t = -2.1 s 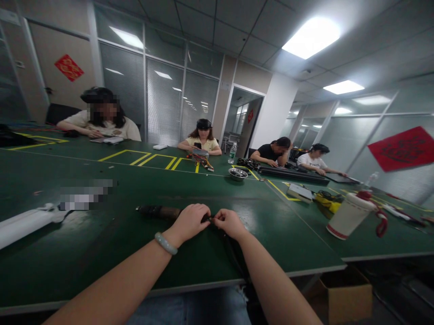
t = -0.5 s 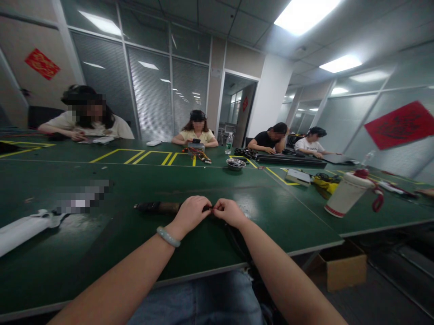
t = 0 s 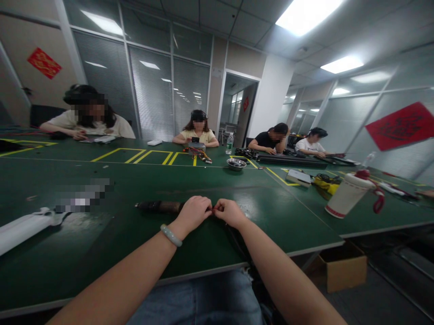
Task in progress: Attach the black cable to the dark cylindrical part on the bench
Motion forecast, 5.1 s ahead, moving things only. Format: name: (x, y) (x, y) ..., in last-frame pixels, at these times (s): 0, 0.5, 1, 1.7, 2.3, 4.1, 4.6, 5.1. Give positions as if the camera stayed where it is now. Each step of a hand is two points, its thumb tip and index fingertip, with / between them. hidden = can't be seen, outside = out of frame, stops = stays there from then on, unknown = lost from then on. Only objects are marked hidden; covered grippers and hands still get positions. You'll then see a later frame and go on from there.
dark cylindrical tool: (172, 208) (174, 208) (174, 208) (247, 198) hidden (303, 201) stops
black cable: (235, 245) (239, 243) (239, 240) (282, 244) hidden (345, 237) (344, 239) hidden
left hand: (211, 212)/(210, 210) (211, 213)/(210, 210) (214, 216)/(214, 207) (212, 213)/(214, 207) (212, 214)/(214, 211) (216, 222)/(217, 202) unknown
right hand: (215, 212)/(216, 212) (213, 211)/(215, 212) (214, 210)/(215, 209) (275, 205)/(278, 208) unknown

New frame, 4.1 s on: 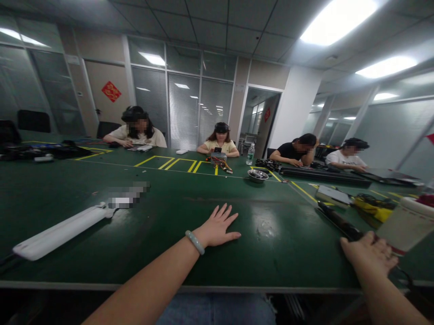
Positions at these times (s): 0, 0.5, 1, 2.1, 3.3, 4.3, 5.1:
dark cylindrical tool: (340, 225) (342, 226) (341, 226) (248, 240) (199, 206) (190, 209) (192, 211)
black cable: (408, 283) (407, 285) hidden (305, 282) (265, 256) (249, 259) (249, 258)
right hand: (348, 236)/(375, 236) (350, 238)/(371, 241) (354, 237)/(371, 243) (264, 257)/(261, 241) (240, 224)/(243, 225) (230, 224)/(229, 223) (232, 223)/(232, 222)

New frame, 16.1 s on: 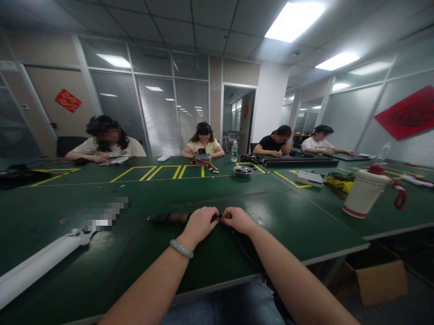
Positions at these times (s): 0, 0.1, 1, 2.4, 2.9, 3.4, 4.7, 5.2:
dark cylindrical tool: (182, 218) (182, 218) (183, 218) (184, 218) (183, 219) (197, 218) (182, 219) (182, 219)

